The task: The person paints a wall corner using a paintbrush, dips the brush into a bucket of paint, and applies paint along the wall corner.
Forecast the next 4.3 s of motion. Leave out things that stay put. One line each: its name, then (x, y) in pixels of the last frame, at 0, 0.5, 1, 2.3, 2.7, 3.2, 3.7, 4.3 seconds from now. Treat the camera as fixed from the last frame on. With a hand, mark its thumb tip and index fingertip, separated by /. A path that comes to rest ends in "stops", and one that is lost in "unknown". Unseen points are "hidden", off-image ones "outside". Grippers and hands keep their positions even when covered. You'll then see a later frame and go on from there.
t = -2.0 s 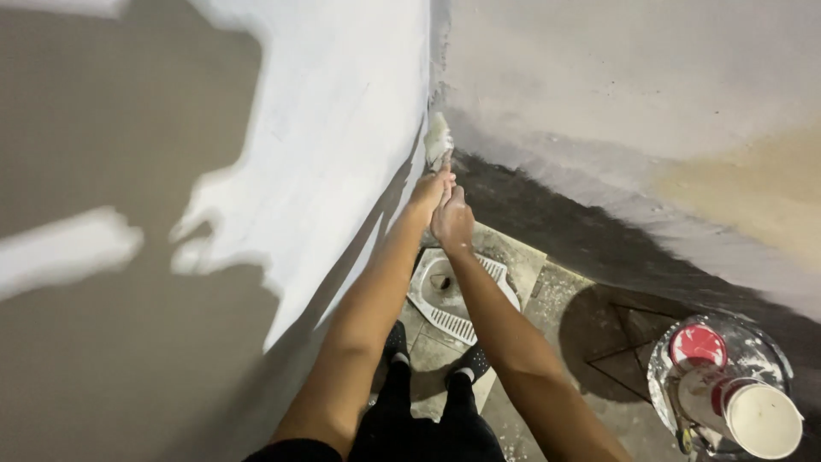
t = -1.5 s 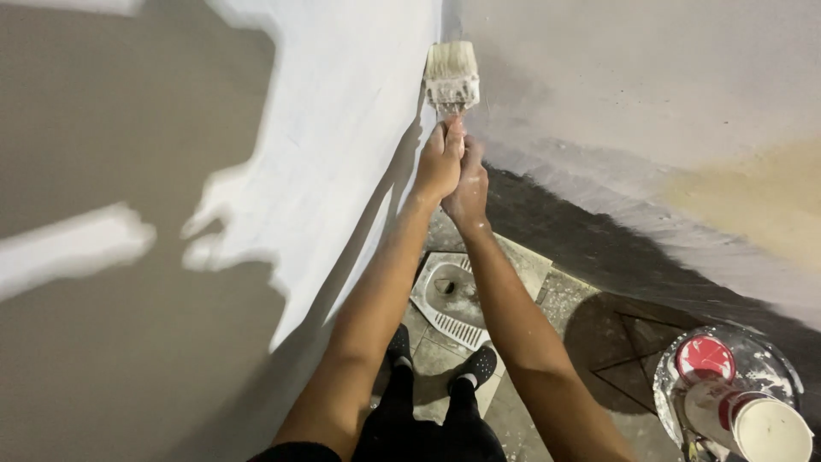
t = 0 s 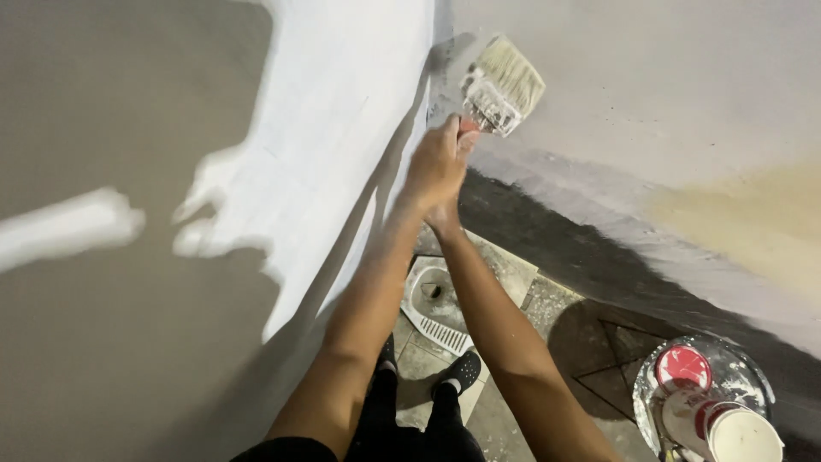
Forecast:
wide paintbrush: (491, 107) (445, 124) (435, 139) (442, 107) (475, 130) (468, 137) (446, 136) (481, 155)
left hand: (469, 133)/(461, 127) (437, 153)/(431, 148) (454, 168)/(447, 170) (466, 138)/(452, 118) (486, 161)/(474, 131) (486, 165)/(481, 155) (466, 165)/(456, 151) (482, 189)/(491, 179)
right hand: (419, 170)/(430, 147) (408, 169)/(398, 168) (432, 205)/(451, 187) (448, 183)/(460, 175) (464, 203)/(479, 196) (468, 198)/(481, 198) (454, 189)/(461, 197) (455, 224)/(472, 189)

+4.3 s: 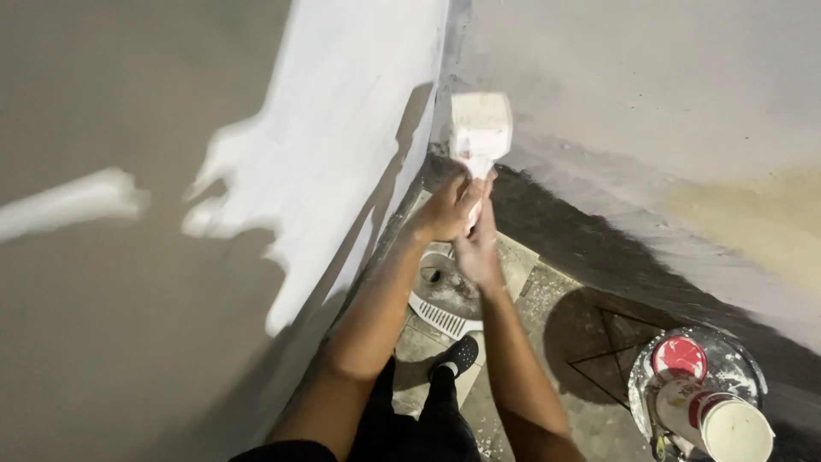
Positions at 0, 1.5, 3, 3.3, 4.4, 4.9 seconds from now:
wide paintbrush: (480, 145) (465, 215) (668, 429) (675, 438) (644, 381) (633, 387)
white paint bucket with red label: (718, 422) (718, 422) (718, 422) (718, 422) (738, 435) (763, 447)
left hand: (480, 181)/(490, 169) (456, 239)/(464, 241) (655, 452)/(646, 451) (628, 427)/(625, 423) (602, 384)/(598, 357) (613, 384)/(623, 360)
right hand: (451, 217)/(470, 181) (459, 249)/(461, 256) outside/(645, 457) outside/(660, 459) (638, 389)/(644, 385) (637, 397)/(638, 380)

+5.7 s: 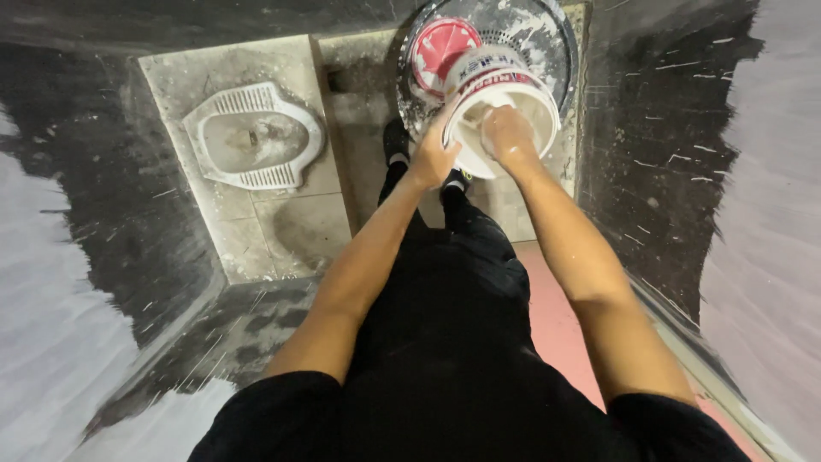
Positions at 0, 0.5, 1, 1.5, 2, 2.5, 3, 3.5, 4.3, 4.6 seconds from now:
wide paintbrush: (485, 113) (478, 137) (471, 131) (465, 152) (468, 171) (473, 148) (486, 154) (519, 177) (214, 223) outside
white paint bucket with red label: (500, 113) (482, 121) (475, 130) (453, 153) (422, 195) (403, 183) (365, 156) stops
left hand: (456, 139)/(456, 95) (443, 145)/(429, 116) (438, 155)/(422, 123) (446, 163)/(430, 123) (460, 166)/(443, 134) (459, 147)/(424, 125) (346, 222)/(354, 213) (227, 335)/(229, 328) (207, 290)/(206, 274) outside
right hand: (489, 109)/(494, 122) (489, 141)/(498, 144) (499, 146)/(495, 172) (484, 161)/(484, 190) (478, 188)/(492, 196) (488, 179)/(497, 180) (511, 171)/(503, 192) (519, 180)/(508, 202) (236, 281)/(239, 290) outside

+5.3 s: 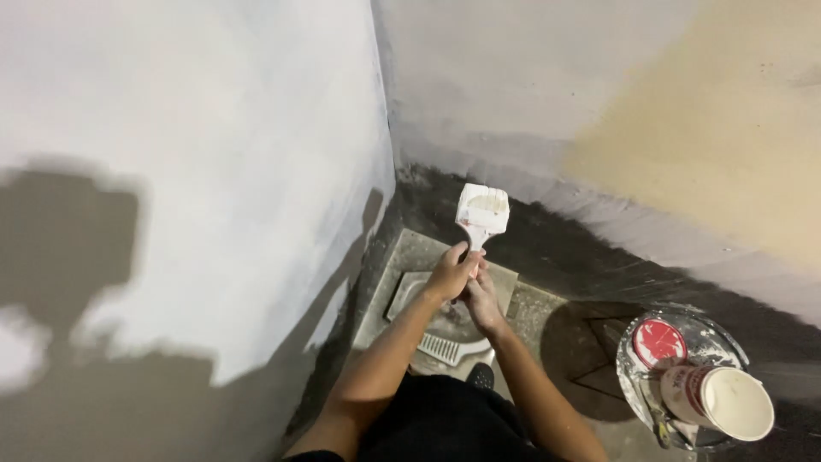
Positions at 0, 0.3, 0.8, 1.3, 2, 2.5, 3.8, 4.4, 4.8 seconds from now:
wide paintbrush: (481, 222) (470, 218) (459, 145) (438, 73) (416, 75) (422, 64) (409, 40) outside outside
left hand: (479, 252)/(482, 255) (462, 248)/(467, 252) (456, 178)/(455, 189) (429, 110)/(444, 127) (409, 109)/(421, 126) (413, 97)/(426, 115) (403, 76)/(415, 97) (394, 38)/(409, 61) outside/(401, 26)
right hand: (466, 273)/(458, 266) (464, 261)/(447, 250) (442, 196)/(430, 192) (431, 127)/(413, 126) (414, 123)/(413, 116) (414, 111)/(413, 100) (408, 95)/(411, 82) (402, 57)/(404, 49) (384, 15)/(369, 12)

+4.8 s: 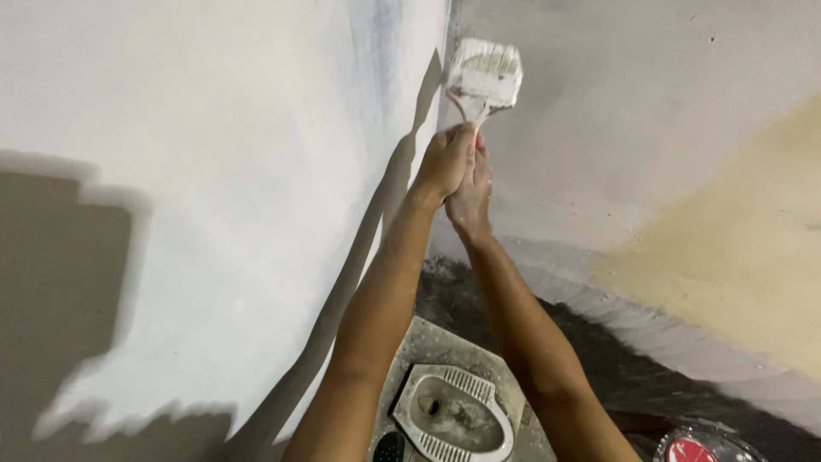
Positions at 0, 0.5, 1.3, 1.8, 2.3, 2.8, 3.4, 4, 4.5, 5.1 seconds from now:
wide paintbrush: (482, 86) (478, 60) (461, 136) (492, 32) (466, 28) (465, 60) (465, 82) (456, 89) (450, 121) (466, 115)
left hand: (470, 128)/(479, 152) (469, 95)/(479, 120) (456, 160)/(462, 178) (477, 69)/(483, 103) (457, 64)/(466, 85) (457, 93)/(466, 110) (456, 116)/(467, 138) (448, 126)/(456, 148) (445, 149)/(453, 166) (459, 147)/(465, 167)
right hand: (472, 145)/(452, 138) (469, 107)/(453, 108) (458, 169)/(451, 167) (447, 95)/(448, 86) (451, 75)/(447, 72) (456, 102)/(452, 98) (459, 128)/(451, 120) (441, 138)/(438, 134) (444, 157)/(436, 154) (430, 174)/(443, 161)

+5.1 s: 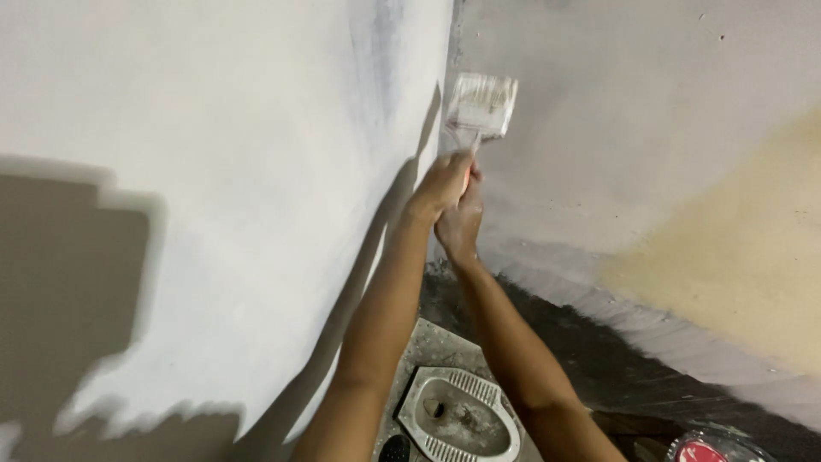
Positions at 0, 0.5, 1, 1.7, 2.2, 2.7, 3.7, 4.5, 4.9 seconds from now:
wide paintbrush: (477, 121) (460, 114) (447, 184) (459, 210) (487, 76) (463, 137) (448, 253) (480, 204) (504, 167)
left hand: (470, 153)/(475, 174) (456, 142)/(461, 165) (446, 211)/(445, 218) (465, 236)/(459, 251) (486, 77)/(509, 96) (458, 150)/(463, 180) (458, 253)/(466, 258) (494, 149)/(513, 162) (497, 174)/(509, 196)
right hand: (440, 181)/(453, 167) (444, 168)/(451, 158) (434, 220)/(443, 213) (454, 254)/(445, 259) (463, 131)/(480, 103) (436, 182)/(460, 166) (448, 268)/(430, 278) (483, 193)/(496, 166) (476, 214)/(498, 192)

